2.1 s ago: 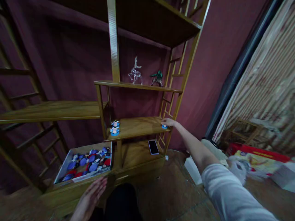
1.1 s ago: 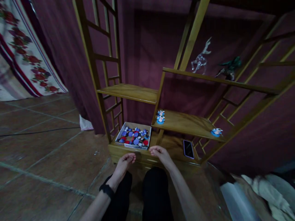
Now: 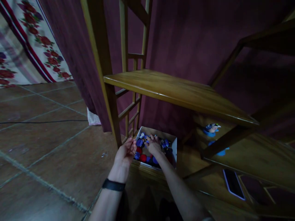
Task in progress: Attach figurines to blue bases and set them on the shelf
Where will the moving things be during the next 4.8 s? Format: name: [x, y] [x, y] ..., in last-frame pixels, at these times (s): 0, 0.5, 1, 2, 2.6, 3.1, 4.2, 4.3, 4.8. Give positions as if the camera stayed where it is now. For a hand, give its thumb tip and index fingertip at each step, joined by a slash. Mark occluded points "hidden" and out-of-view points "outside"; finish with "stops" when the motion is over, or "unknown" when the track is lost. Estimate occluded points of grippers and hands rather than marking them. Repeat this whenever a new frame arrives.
round purple-blue base: hidden hidden hidden hidden [151, 143] [138, 138] [141, 138] [142, 139] [150, 142]
left hand: [132, 144]/[131, 139] [130, 141]/[129, 136] [131, 139]/[130, 134] [131, 138]/[130, 133] [150, 142]/[150, 141] [138, 142]/[136, 137] [140, 142]/[138, 139] [141, 142]/[139, 140] [148, 144]/[146, 142]
right hand: [146, 144]/[145, 138] [152, 156]/[149, 151] [150, 147]/[149, 144] [139, 150]/[137, 146] [153, 147]/[150, 142] [163, 146]/[161, 143] [167, 145]/[166, 141] [167, 144]/[166, 141] [164, 141]/[164, 137]

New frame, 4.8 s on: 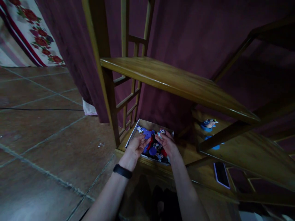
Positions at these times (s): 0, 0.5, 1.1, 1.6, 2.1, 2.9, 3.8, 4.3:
round purple-blue base: [147, 134] [151, 136] [151, 134] [151, 134] [152, 134] [152, 134] [153, 138] [154, 141]
small white and purple figurine: [161, 133] [158, 132] [157, 133] [157, 133] [158, 134] [158, 135] [154, 133] [154, 136]
left hand: [146, 137]/[144, 134] [150, 136]/[148, 136] [151, 137]/[150, 136] [153, 138]/[151, 136] [154, 139]/[151, 136] [153, 141]/[151, 138] [152, 140]/[151, 135] [155, 140]/[152, 138]
right hand: [161, 134]/[161, 131] [157, 135]/[158, 130] [156, 135]/[158, 130] [156, 135]/[159, 131] [157, 137]/[158, 132] [156, 138]/[157, 132] [158, 138]/[155, 135] [156, 140]/[155, 141]

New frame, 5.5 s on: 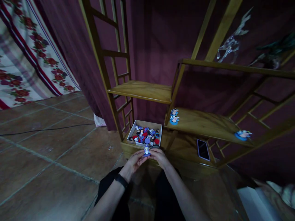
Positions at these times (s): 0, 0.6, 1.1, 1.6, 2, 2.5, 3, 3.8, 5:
round purple-blue base: [147, 155] [146, 166] [147, 164] [147, 164] [147, 163] [147, 164] [147, 164] [148, 161] [147, 164]
small white and purple figurine: [147, 150] [146, 161] [146, 159] [146, 159] [147, 158] [147, 159] [147, 158] [150, 156] [148, 158]
left hand: [145, 153]/[145, 151] [145, 163]/[144, 162] [145, 159]/[145, 159] [145, 159]/[145, 159] [145, 158]/[146, 159] [145, 158]/[146, 159] [146, 158]/[146, 159] [151, 165]/[146, 159] [147, 161]/[146, 159]
right hand: [150, 151]/[148, 152] [149, 163]/[148, 162] [149, 161]/[149, 161] [148, 161]/[149, 161] [150, 158]/[149, 159] [149, 159]/[149, 160] [149, 160]/[149, 161] [150, 159]/[150, 154] [149, 162]/[147, 156]

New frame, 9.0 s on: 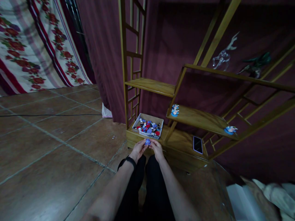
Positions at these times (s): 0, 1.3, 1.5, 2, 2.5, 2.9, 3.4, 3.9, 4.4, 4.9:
left hand: [146, 141]/[146, 141] [148, 143]/[148, 142] [148, 142]/[148, 142] [149, 143]/[149, 143] [151, 146]/[151, 142] [151, 146]/[150, 142] [147, 143]/[148, 142] stops

